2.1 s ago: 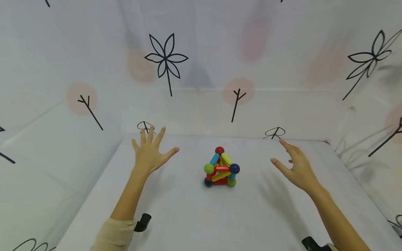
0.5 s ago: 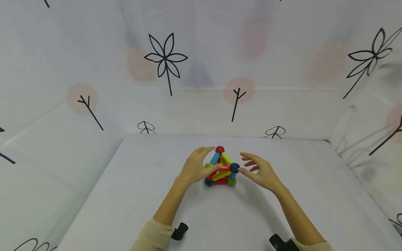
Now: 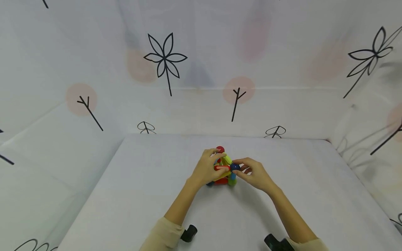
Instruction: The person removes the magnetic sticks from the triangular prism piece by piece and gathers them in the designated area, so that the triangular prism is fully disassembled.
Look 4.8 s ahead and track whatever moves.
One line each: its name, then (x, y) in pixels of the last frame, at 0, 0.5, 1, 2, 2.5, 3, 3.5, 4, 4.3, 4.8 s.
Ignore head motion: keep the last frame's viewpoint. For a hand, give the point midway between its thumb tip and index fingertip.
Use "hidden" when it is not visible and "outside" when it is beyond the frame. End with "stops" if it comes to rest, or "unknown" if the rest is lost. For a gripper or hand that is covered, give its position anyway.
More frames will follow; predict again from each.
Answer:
left hand: (233, 163) (237, 166) stops

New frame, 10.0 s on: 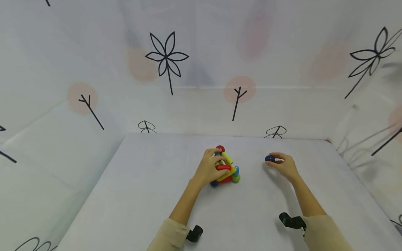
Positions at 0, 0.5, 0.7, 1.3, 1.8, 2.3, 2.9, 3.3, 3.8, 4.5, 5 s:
right hand: (275, 158) (272, 160) (272, 160) (273, 158) (253, 156) (236, 159) (233, 159) (233, 158) (234, 157) (237, 156) (240, 155)

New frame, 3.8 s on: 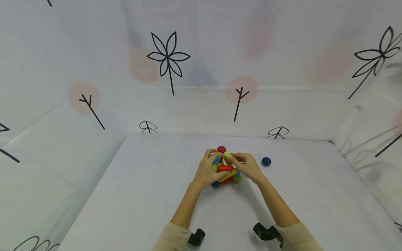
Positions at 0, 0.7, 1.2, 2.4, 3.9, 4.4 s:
short lime green magnetic stick: (229, 158) (232, 155) (234, 155) (289, 168) stops
left hand: (233, 164) (234, 161) (234, 162) (231, 168) (228, 170) (226, 169)
right hand: (236, 158) (238, 157) (242, 156) (297, 170) (290, 164) (249, 166)

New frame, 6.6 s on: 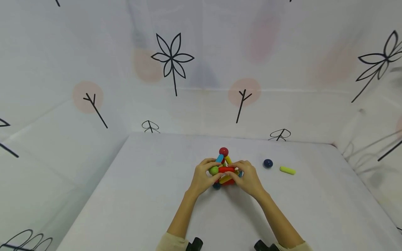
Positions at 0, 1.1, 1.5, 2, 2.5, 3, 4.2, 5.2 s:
short red magnetic stick: (226, 169) (285, 176) stops
right hand: (234, 171) (293, 177) (295, 179) (296, 174) (293, 173) (286, 167) (239, 174) (238, 176)

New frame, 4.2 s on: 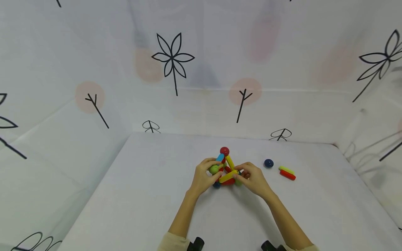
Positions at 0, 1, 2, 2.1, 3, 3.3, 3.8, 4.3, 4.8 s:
long yellow magnetic stick: (229, 176) (229, 176) (229, 176) (229, 176) (228, 178) (229, 182) (231, 186) (231, 193) (231, 193)
right hand: (240, 174) (239, 175) (243, 174) (242, 175) (236, 178) (238, 183) (240, 190) (240, 198) (239, 199)

